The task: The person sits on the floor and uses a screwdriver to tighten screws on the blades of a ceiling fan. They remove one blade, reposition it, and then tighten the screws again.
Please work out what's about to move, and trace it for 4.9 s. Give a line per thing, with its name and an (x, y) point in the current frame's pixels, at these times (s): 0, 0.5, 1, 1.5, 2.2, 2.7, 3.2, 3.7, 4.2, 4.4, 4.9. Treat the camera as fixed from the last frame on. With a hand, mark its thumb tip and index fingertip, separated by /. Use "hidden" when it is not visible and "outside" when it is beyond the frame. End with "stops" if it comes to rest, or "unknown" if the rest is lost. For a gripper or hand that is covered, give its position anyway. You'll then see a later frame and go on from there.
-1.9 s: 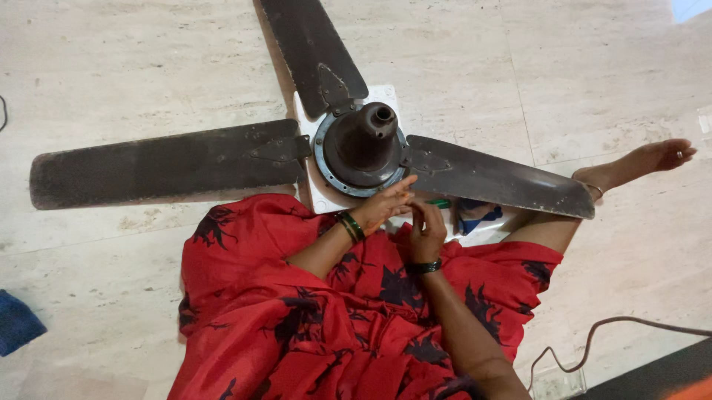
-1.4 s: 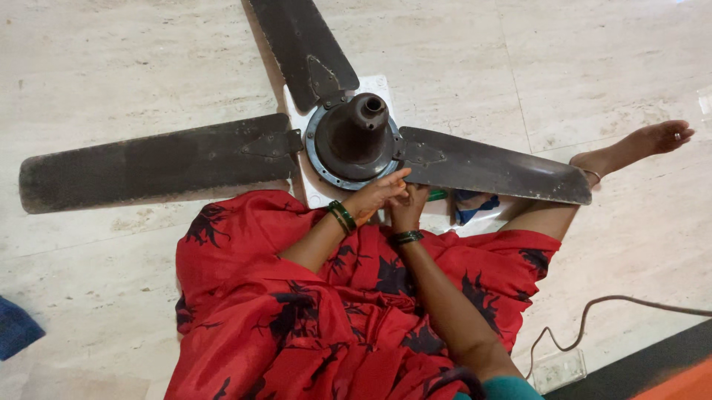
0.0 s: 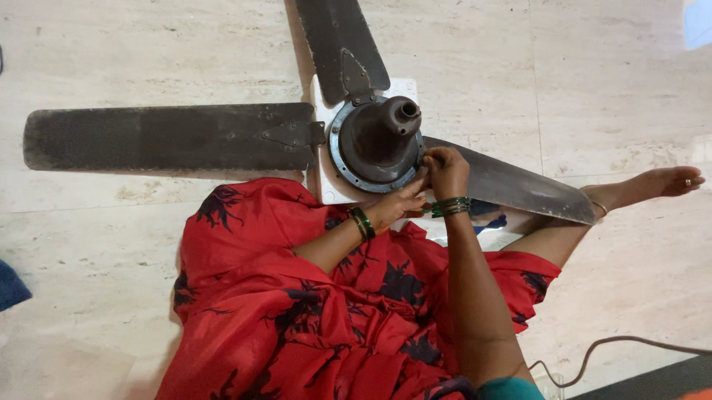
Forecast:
right hand: (428, 159)/(431, 153) (422, 161)/(424, 155) (422, 164)/(426, 158) (425, 161)/(428, 155) (425, 162)/(425, 156) (425, 159)/(426, 154) (423, 160)/(424, 156) (443, 153)/(438, 145) (433, 142)/(430, 137) stops

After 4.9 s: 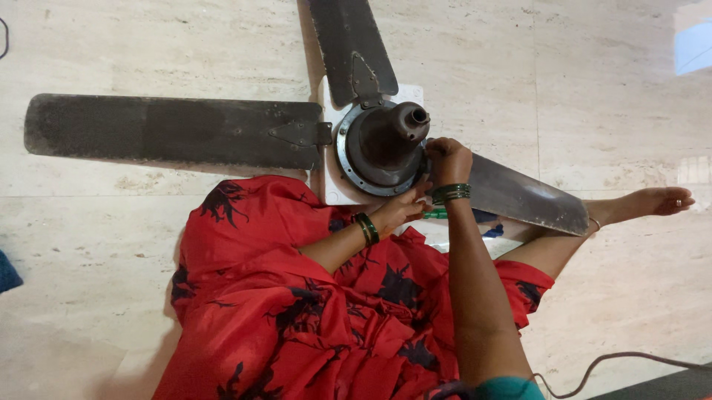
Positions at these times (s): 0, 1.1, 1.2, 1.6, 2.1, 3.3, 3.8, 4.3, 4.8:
right hand: (432, 151)/(431, 144) (434, 148)/(431, 144) (436, 151)/(431, 145) (432, 149)/(431, 145) (432, 147)/(434, 146) (426, 165)/(428, 162) stops

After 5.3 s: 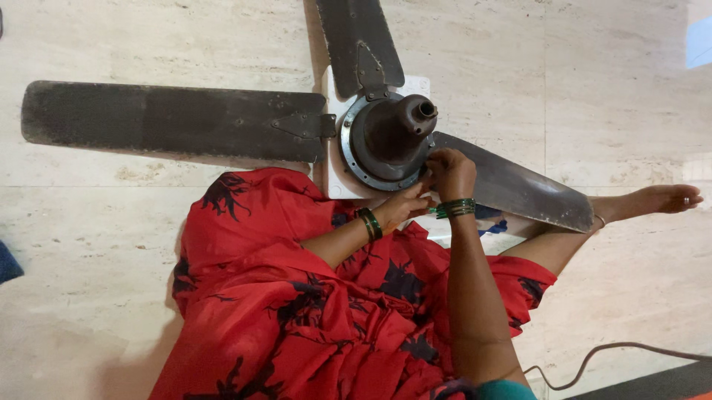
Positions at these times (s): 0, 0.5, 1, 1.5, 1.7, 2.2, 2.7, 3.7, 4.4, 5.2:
right hand: (431, 162)/(434, 155) (433, 162)/(432, 156) (430, 161)/(431, 155) (435, 162)/(436, 147) (444, 147)/(446, 137) (438, 147)/(437, 141) (434, 146)/(435, 145) (451, 190)/(452, 182) (435, 161)/(437, 156) (433, 158)/(435, 156)

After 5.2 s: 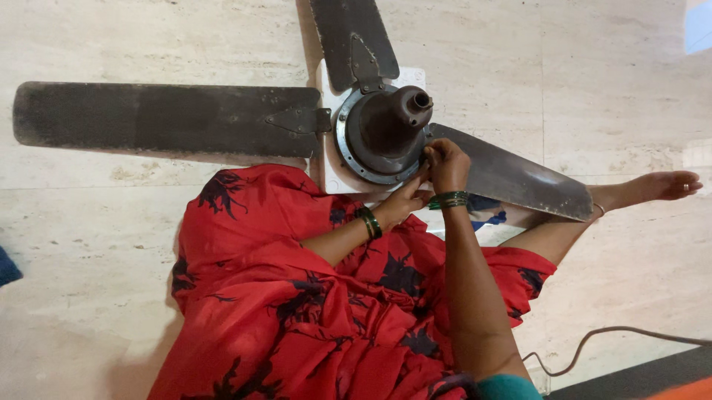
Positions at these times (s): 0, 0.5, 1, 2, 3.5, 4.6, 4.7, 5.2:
green-handled screwdriver: (432, 204) (432, 204) (432, 204) (432, 204) (434, 205) (505, 180) (494, 170) (481, 151)
right hand: (429, 149)/(431, 148) (428, 151)/(429, 149) (427, 152)/(431, 150) (434, 139)/(433, 132) (440, 213)/(445, 193) (523, 180)/(537, 164) (516, 169)/(526, 154) (504, 151)/(519, 135)

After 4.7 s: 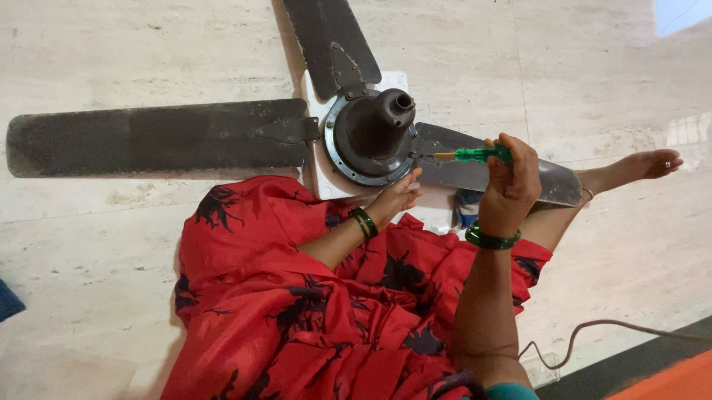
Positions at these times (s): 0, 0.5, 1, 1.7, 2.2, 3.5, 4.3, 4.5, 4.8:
green-handled screwdriver: (467, 154) (453, 136) (450, 130) (448, 128) (448, 127) (441, 130) (470, 154) (481, 175) (476, 184)
small metal screw: (412, 154) (412, 155) (412, 153) (411, 154) (412, 153) (409, 154) (418, 165) (423, 180) (413, 185)
right hand: (494, 153)/(501, 138) (481, 137)/(494, 120) (477, 121)/(497, 113) (473, 118)/(494, 110) (475, 117)/(497, 110) (468, 123)/(489, 116) (515, 153)/(529, 148) (533, 174)/(538, 172) (517, 183)/(521, 182)

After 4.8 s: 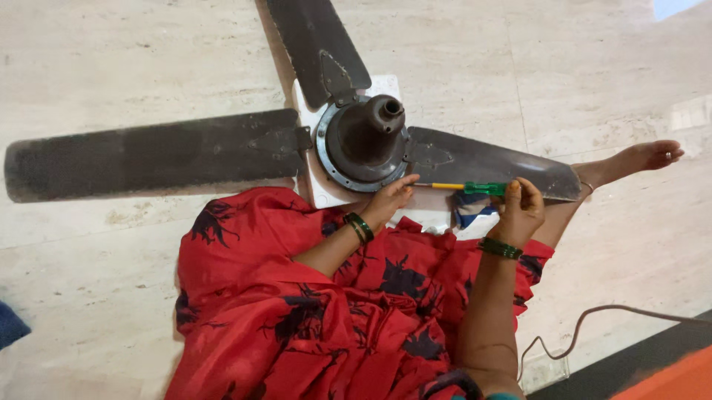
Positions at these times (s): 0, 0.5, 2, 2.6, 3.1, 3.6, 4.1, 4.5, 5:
green-handled screwdriver: (469, 188) (452, 193) (412, 204) stops
left hand: (412, 191)/(419, 177) (406, 186)/(413, 172) (401, 182)/(417, 174) (403, 179)/(411, 171) (405, 187)/(411, 171) (404, 192)/(415, 177) (406, 193)/(417, 173) (408, 189)/(413, 171) (408, 196)/(418, 179)
right hand: (514, 182)/(518, 180) (495, 197)/(490, 196) (406, 186)/(407, 177) (426, 155)/(427, 149) (410, 153)/(409, 147) (405, 151)/(406, 148) (406, 154)/(407, 149) (417, 139)/(412, 127) (411, 140)/(412, 134)

